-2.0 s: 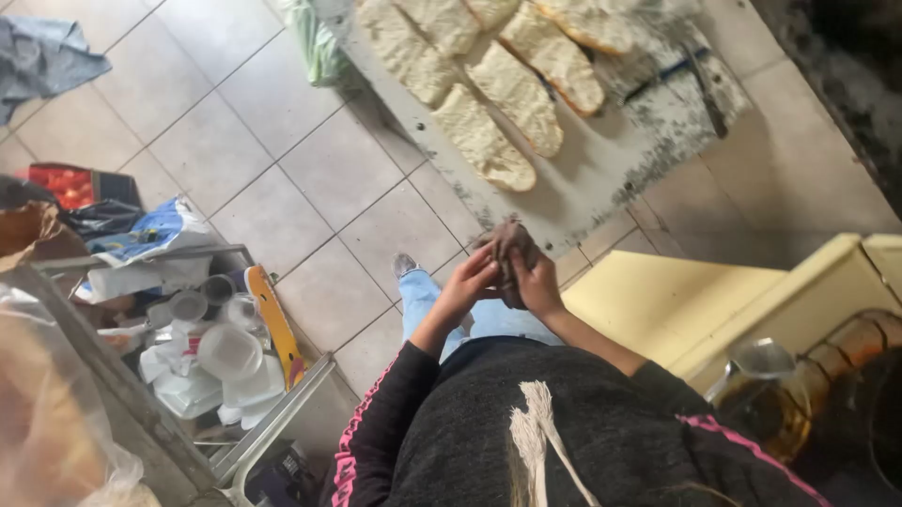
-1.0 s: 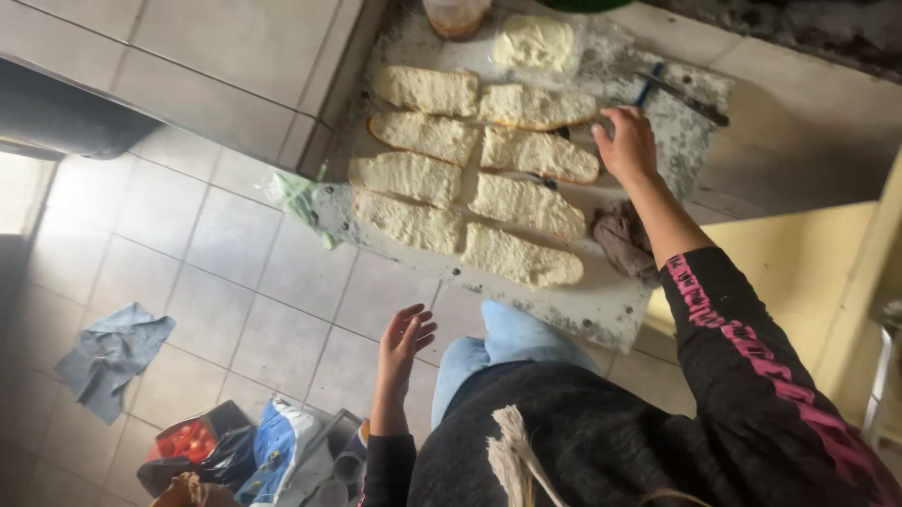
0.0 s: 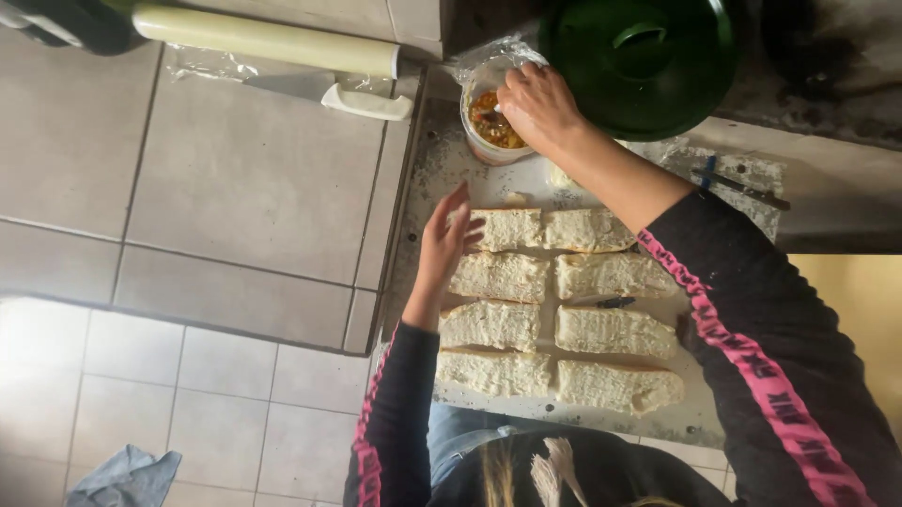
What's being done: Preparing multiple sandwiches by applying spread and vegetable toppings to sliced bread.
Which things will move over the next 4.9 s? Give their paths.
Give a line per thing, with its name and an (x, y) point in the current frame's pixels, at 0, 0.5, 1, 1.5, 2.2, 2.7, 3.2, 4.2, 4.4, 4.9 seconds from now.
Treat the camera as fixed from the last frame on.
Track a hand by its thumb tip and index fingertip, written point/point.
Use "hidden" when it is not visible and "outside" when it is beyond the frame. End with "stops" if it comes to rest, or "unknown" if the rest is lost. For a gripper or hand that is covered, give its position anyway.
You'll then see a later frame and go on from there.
white-handled spoon: (498, 108) (518, 89) (539, 113) (563, 116) (502, 201) (495, 204) (542, 112) (570, 158) (540, 205) (545, 215)
left hand: (465, 208)/(462, 184) (477, 221)/(450, 180) (455, 203)/(447, 197) (461, 219)/(447, 176) (466, 233)/(449, 185) (467, 235)/(447, 183) (466, 235)/(434, 198) (467, 238)/(457, 185) stops
right hand: (519, 107)/(524, 99) (535, 91)/(548, 97) (577, 102)/(577, 110) (605, 115)/(601, 129) (525, 206)/(530, 207) (533, 202)/(534, 208) (589, 114)/(586, 118) (611, 155)/(607, 166) (571, 205)/(571, 207) (580, 218)/(577, 223)

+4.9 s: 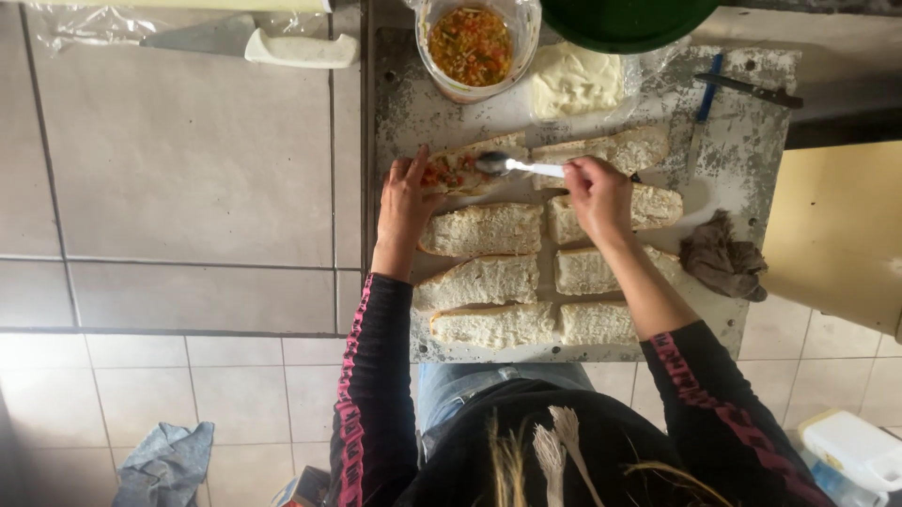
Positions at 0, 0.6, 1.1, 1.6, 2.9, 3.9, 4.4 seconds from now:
white-handled spoon: (526, 166) (515, 21) (517, 56) (544, 116) (518, 156) (493, 55) (538, 54)
left hand: (441, 200)/(423, 145) (444, 200)/(421, 142) (436, 195)/(414, 143) (436, 193)/(413, 142) (434, 197)/(414, 143) (451, 203)/(430, 144) (493, 203)/(476, 143)
right hand: (565, 166)/(562, 170) (548, 24)/(552, 22) (564, 39)/(563, 57) (595, 102)/(590, 116) (562, 157)/(557, 162) (511, 37)/(517, 56) (588, 48)/(583, 67)

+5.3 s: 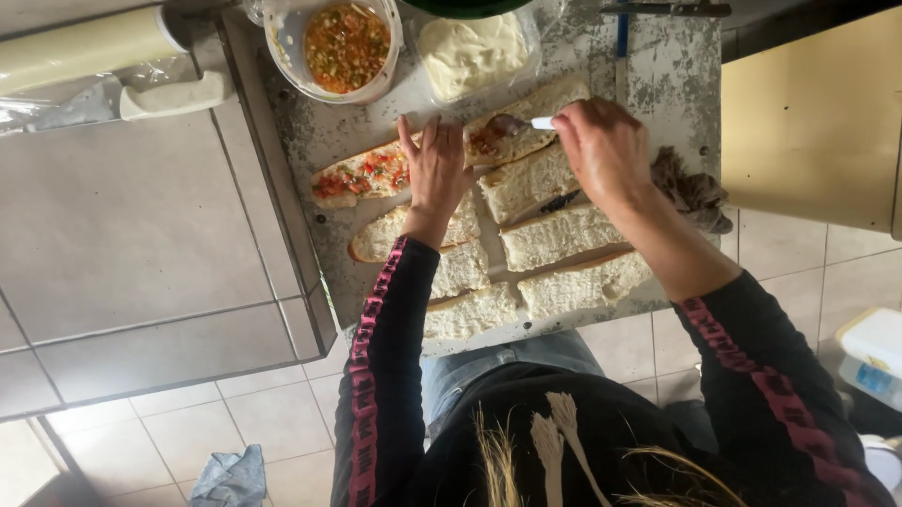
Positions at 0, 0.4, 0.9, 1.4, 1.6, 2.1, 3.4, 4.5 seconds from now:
white-handled spoon: (534, 123) (511, 138) (552, 124) (424, 15) (352, 27) (383, 49) (567, 129) (363, 59)
left hand: (475, 166)/(457, 128) (463, 166)/(455, 134) (494, 171)/(472, 108) (462, 161)/(463, 120) (470, 168)/(457, 120) (459, 154)/(462, 123) (458, 171)/(457, 126) (447, 165)/(453, 127)
right hand: (560, 115)/(568, 124) (539, 124)/(546, 133) (594, 118)/(598, 122) (481, 8)/(481, 8) (363, 24)/(375, 16) (425, 22)/(425, 36) (614, 127)/(609, 132) (383, 26)/(389, 35)

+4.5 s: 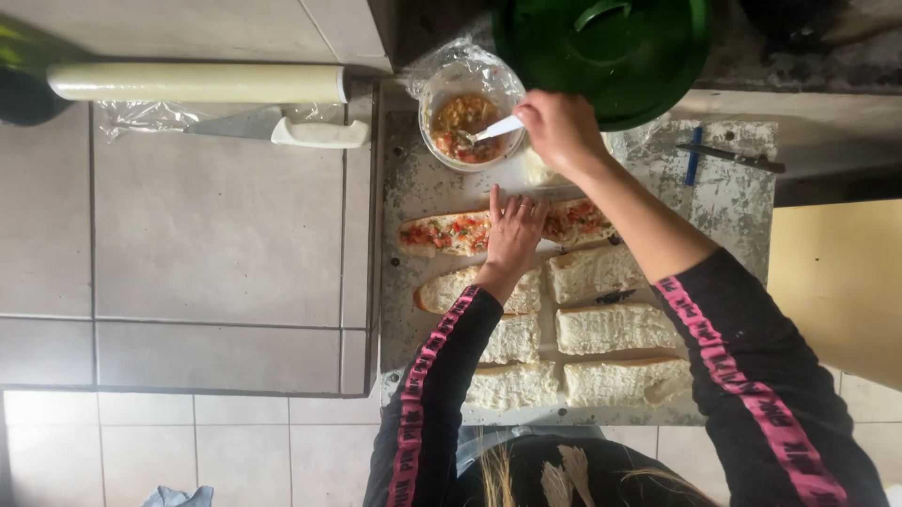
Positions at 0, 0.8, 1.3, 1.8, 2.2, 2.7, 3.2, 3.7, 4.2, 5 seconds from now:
white-handled spoon: (492, 131) (648, 184) (677, 202) (668, 209) (662, 201) (665, 194) (684, 201) (638, 125) (468, 130) (534, 147)
bread half with white spread: (506, 339) (506, 339) (506, 339) (506, 339) (506, 339) (506, 339) (506, 339) (490, 338) (474, 337) (466, 330)
left hand: (528, 229)/(542, 197) (533, 234)/(542, 193) (529, 233)/(540, 193) (528, 233)/(540, 194) (529, 234)/(539, 195) (529, 230)/(542, 193) (526, 230)/(537, 191) (544, 252)/(551, 220) (438, 331)/(405, 309) (416, 356)/(423, 331)
right hand: (517, 111)/(516, 118) (700, 188)/(692, 191) (712, 210)/(711, 212) (713, 215)/(706, 218) (709, 207)/(701, 214) (695, 204)/(698, 203) (714, 215)/(719, 216) (710, 132)/(703, 127) (486, 103)/(493, 129) (592, 133)/(584, 142)

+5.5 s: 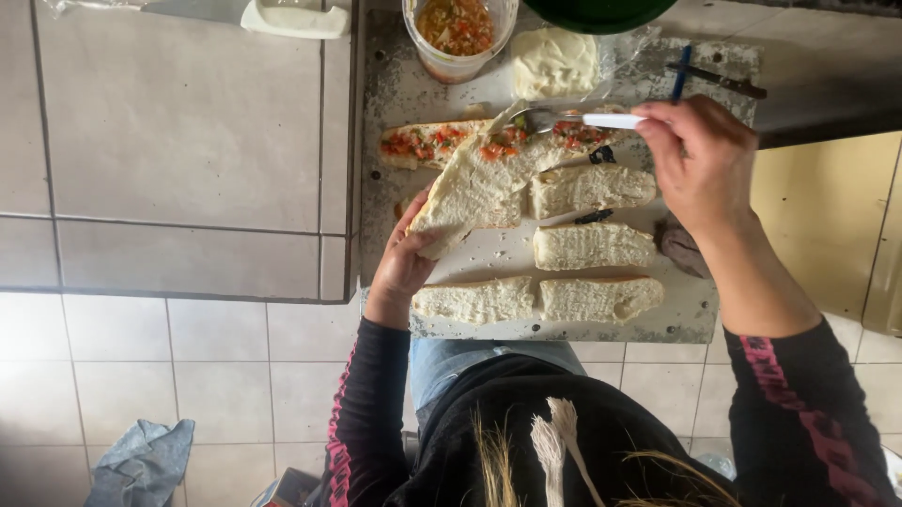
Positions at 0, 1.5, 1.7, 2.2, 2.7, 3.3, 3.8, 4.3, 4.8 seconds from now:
white-handled spoon: (584, 120) (454, 144) (480, 40) (452, 34) (503, 9) (480, 63) (487, 58) (485, 68) (469, 7)
bread half with white spread: (472, 180) (432, 201) (408, 181) (383, 161) (386, 118) (426, 120) (435, 133) (436, 145) (413, 158)
left hand: (429, 238)/(437, 186) (380, 221)/(404, 196) (368, 215)/(385, 177) (351, 207)/(365, 154) (372, 158)/(369, 111) (383, 144)/(430, 123) (409, 168)/(412, 120) (408, 174)/(421, 129) (385, 184)/(404, 146)
right hand: (635, 121)/(638, 118) (507, 127)/(499, 132) (541, 22)/(532, 34) (462, 17)/(470, 22) outside/(553, 1) (545, 41)/(553, 56) (556, 30)/(546, 42) (551, 38)/(549, 45) outside

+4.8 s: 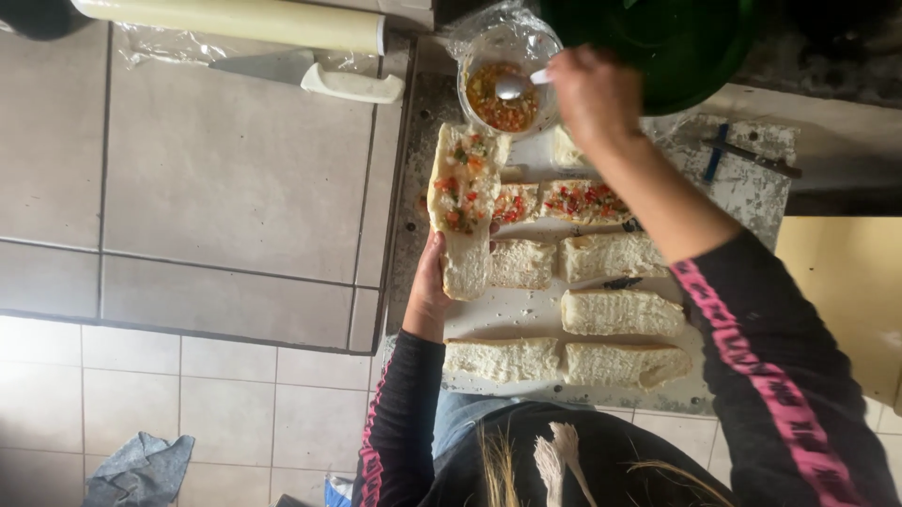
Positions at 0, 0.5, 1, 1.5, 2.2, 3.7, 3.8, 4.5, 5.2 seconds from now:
white-handled spoon: (533, 79) (554, 88) (572, 108) (550, 119) (522, 96) (535, 164) (549, 117) (550, 99) (549, 155)
bread half with white spread: (464, 208) (461, 213) (492, 196) (464, 183) (420, 184) (434, 141) (429, 138) (419, 131) (441, 124)
left hand: (439, 232)/(456, 196) (434, 233)/(450, 191) (463, 213)/(477, 179) (432, 198)/(462, 174) (391, 205)/(426, 177) (412, 173)/(447, 145) (408, 172)/(442, 147) (404, 162)/(416, 132) (420, 158)/(448, 126)
right hand: (563, 64)/(563, 72) (607, 70)/(599, 75) (630, 80)/(625, 87) (612, 101)/(615, 104) (540, 78)/(540, 84) (598, 147)/(590, 151) (611, 103)/(604, 109) (604, 82)/(594, 85) (616, 135)/(607, 134)

